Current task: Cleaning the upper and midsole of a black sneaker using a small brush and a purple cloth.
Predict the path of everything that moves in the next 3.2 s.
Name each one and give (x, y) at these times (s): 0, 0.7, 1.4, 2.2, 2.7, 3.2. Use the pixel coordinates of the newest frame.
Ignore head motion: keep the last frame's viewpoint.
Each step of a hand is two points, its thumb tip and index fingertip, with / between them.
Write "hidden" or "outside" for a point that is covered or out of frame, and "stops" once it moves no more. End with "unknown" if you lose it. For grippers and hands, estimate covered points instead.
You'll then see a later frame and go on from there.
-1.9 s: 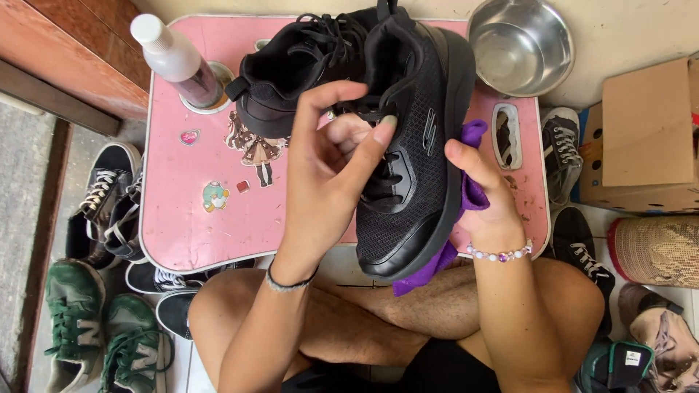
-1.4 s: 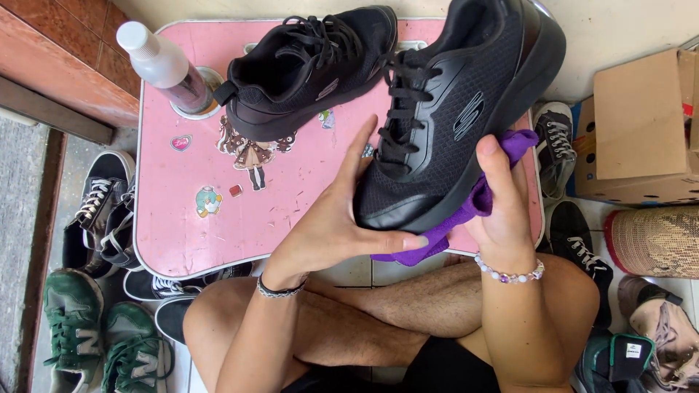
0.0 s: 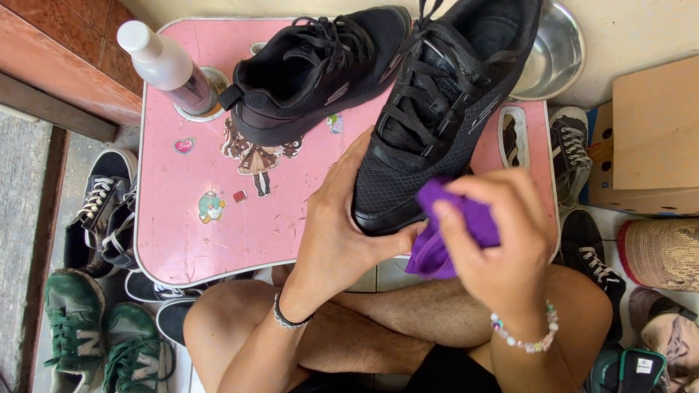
black sneaker: (442, 109) (437, 108) (432, 101) (492, 115) (510, 124) (504, 124)
purple cloth: (450, 227) (452, 221) (433, 231) (488, 228) (535, 202) (534, 197)
left hand: (420, 236)/(380, 131) (418, 231)/(368, 126) (420, 222)/(356, 120) (402, 256)/(385, 148) (413, 263)/(404, 146) (381, 239)/(401, 157)
right hand: (442, 205)/(456, 185) (437, 209)/(447, 190) (417, 223)/(418, 203) (489, 190)/(485, 144) (483, 213)/(473, 152) (469, 248)/(467, 155)

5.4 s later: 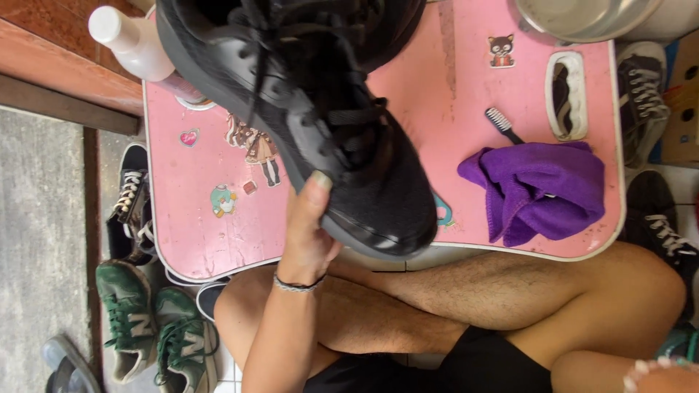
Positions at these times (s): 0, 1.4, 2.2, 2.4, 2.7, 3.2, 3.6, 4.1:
black sneaker: (311, 115) (350, 112) (327, 108) (345, 106) (378, 103) (388, 101) (384, 106) (388, 109)
small black toothbrush: (507, 129) (492, 136) (536, 236) (488, 179) (520, 192) (516, 187) (539, 213) (530, 211)
left hand: (319, 187)/(324, 144) (328, 179)/(347, 139) (310, 166)/(315, 115) (321, 164)/(332, 120) (350, 165)/(339, 97) (354, 159)/(340, 92) stops
right hand: (597, 344)/(588, 328) (483, 139)/(497, 127) (544, 208)/(553, 166) (480, 192)/(474, 165) (492, 177)/(488, 156) (507, 180)/(503, 170) (559, 200)/(565, 176) (539, 237)/(540, 217)

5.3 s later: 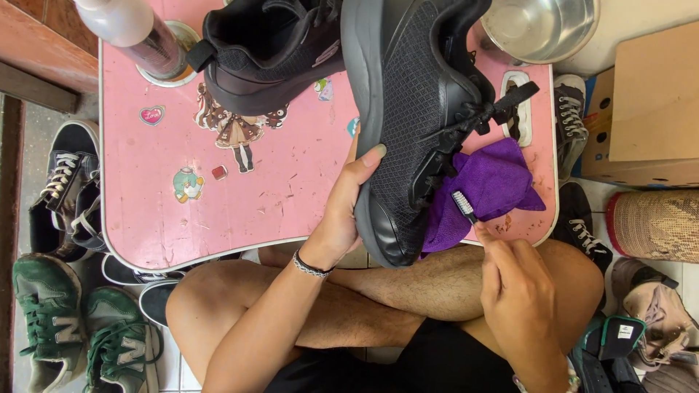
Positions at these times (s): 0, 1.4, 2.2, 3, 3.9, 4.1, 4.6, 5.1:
black sneaker: (413, 120) (455, 70) (417, 194) (371, 237) (268, 111) (273, 99) (362, 94) (409, 139)
small black toothbrush: (474, 221) (586, 51) (515, 154) (588, 137) (545, 142) (521, 151) (532, 158) (525, 143)
left hand: (374, 157)/(387, 118) (392, 182)/(347, 46) (385, 166)/(372, 118) (356, 199)/(379, 199) (358, 208)/(356, 181) (367, 195)/(363, 171) (392, 177)/(350, 104) (376, 178)/(382, 131)
right hand: (488, 256)/(476, 228) (525, 115)/(537, 62) (468, 181)/(466, 170) (513, 141)/(515, 123) (472, 164)/(487, 148) (457, 160)/(474, 150) (483, 147)/(488, 145) (498, 162)/(488, 155)

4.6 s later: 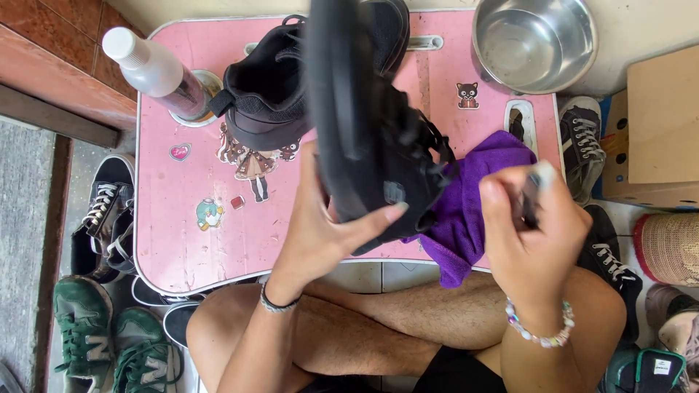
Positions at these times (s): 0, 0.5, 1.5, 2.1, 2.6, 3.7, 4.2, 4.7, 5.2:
black sneaker: (369, 142) (411, 182) (377, 214) (382, 228) (375, 219) stops
small black toothbrush: (532, 199) (523, 185) (513, 197) (471, 191) (449, 237) (406, 286) (389, 335) (397, 317) (424, 307)
left hand: (397, 216)/(358, 150) (380, 218)/(388, 173) (332, 231)/(365, 209) (365, 231)/(374, 211) (350, 210)/(368, 215) (358, 196)/(360, 221) (362, 197)/(359, 224) (360, 198)/(360, 226) (355, 196)/(370, 215)
right hand: (486, 186)/(490, 185) (500, 201)/(490, 194) (519, 227)/(518, 201) (460, 225)/(466, 220) (461, 248)/(462, 238) (428, 300)/(425, 302) (415, 336)/(414, 340) (427, 325)/(430, 329) (451, 311)/(446, 307)

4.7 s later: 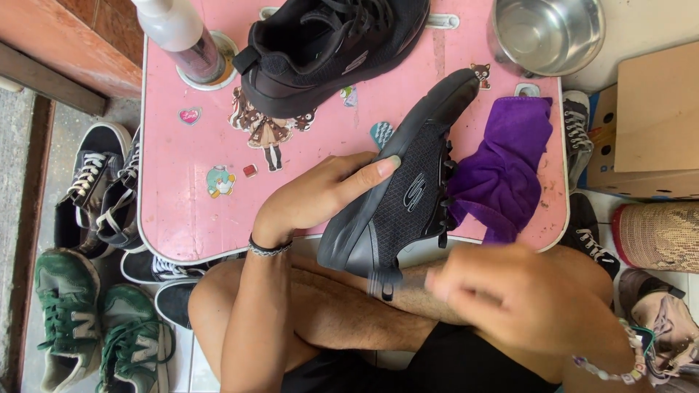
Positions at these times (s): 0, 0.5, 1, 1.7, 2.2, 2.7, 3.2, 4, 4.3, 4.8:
black sneaker: (399, 186) (394, 185) (394, 183) (392, 184) (391, 181) (391, 187) (389, 183) (392, 192) (398, 213) (392, 210)
small black toothbrush: (421, 283) (443, 275) (433, 313) (486, 204) (462, 260) (435, 321) (442, 251) (469, 181) (507, 182) (493, 185)
left hand: (386, 166)/(378, 197) (381, 164)/(387, 187) (379, 161)/(391, 175) (375, 159)/(388, 170) (375, 161)/(387, 177) (376, 164)/(389, 178) (371, 161)/(387, 184) (348, 174)/(368, 200) (340, 188)/(370, 198) (338, 183)/(357, 171)
right hand: (450, 290)/(454, 293) (470, 278)/(466, 274) (456, 305)/(475, 311) (491, 233)/(487, 227) (463, 292)/(475, 302) (465, 311)/(473, 318) (460, 266)/(450, 255) (484, 195)/(496, 187) (508, 209)/(525, 208) (501, 205)/(512, 198)

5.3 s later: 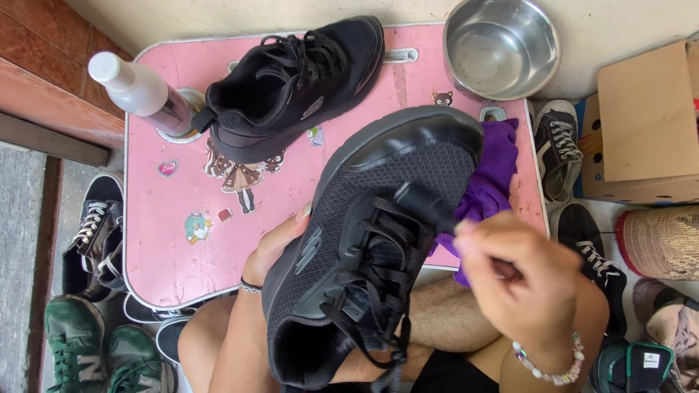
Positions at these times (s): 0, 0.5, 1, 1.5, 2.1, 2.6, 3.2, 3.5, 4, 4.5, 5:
black sneaker: (363, 240) (357, 239) (349, 232) (362, 205) (370, 200) (367, 195) (367, 197) (373, 200) (374, 202) (374, 198) (364, 191)
small black toothbrush: (450, 222) (454, 219) (456, 224) (454, 221) (451, 217) (430, 251) (459, 220) (436, 255) (422, 280) (436, 241) (437, 232)
left hand: (304, 218)/(335, 201) (302, 216)/(329, 194) (316, 209)/(346, 196) (327, 216)/(361, 212) (333, 202)/(399, 215) (365, 245)/(402, 205) (335, 193)/(418, 215) (335, 191)/(418, 210) (318, 207)/(368, 216) (313, 214)/(364, 218) (331, 196)/(414, 197)
right hand: (467, 239)/(474, 233) (477, 236)/(484, 230) (475, 241)/(488, 236) (432, 247)/(435, 240) (446, 250)/(450, 251) (449, 274)/(447, 265) (464, 258)/(464, 253) (458, 276)/(456, 265) (455, 283)/(452, 279) (453, 262)/(453, 249) (455, 253)/(450, 240)

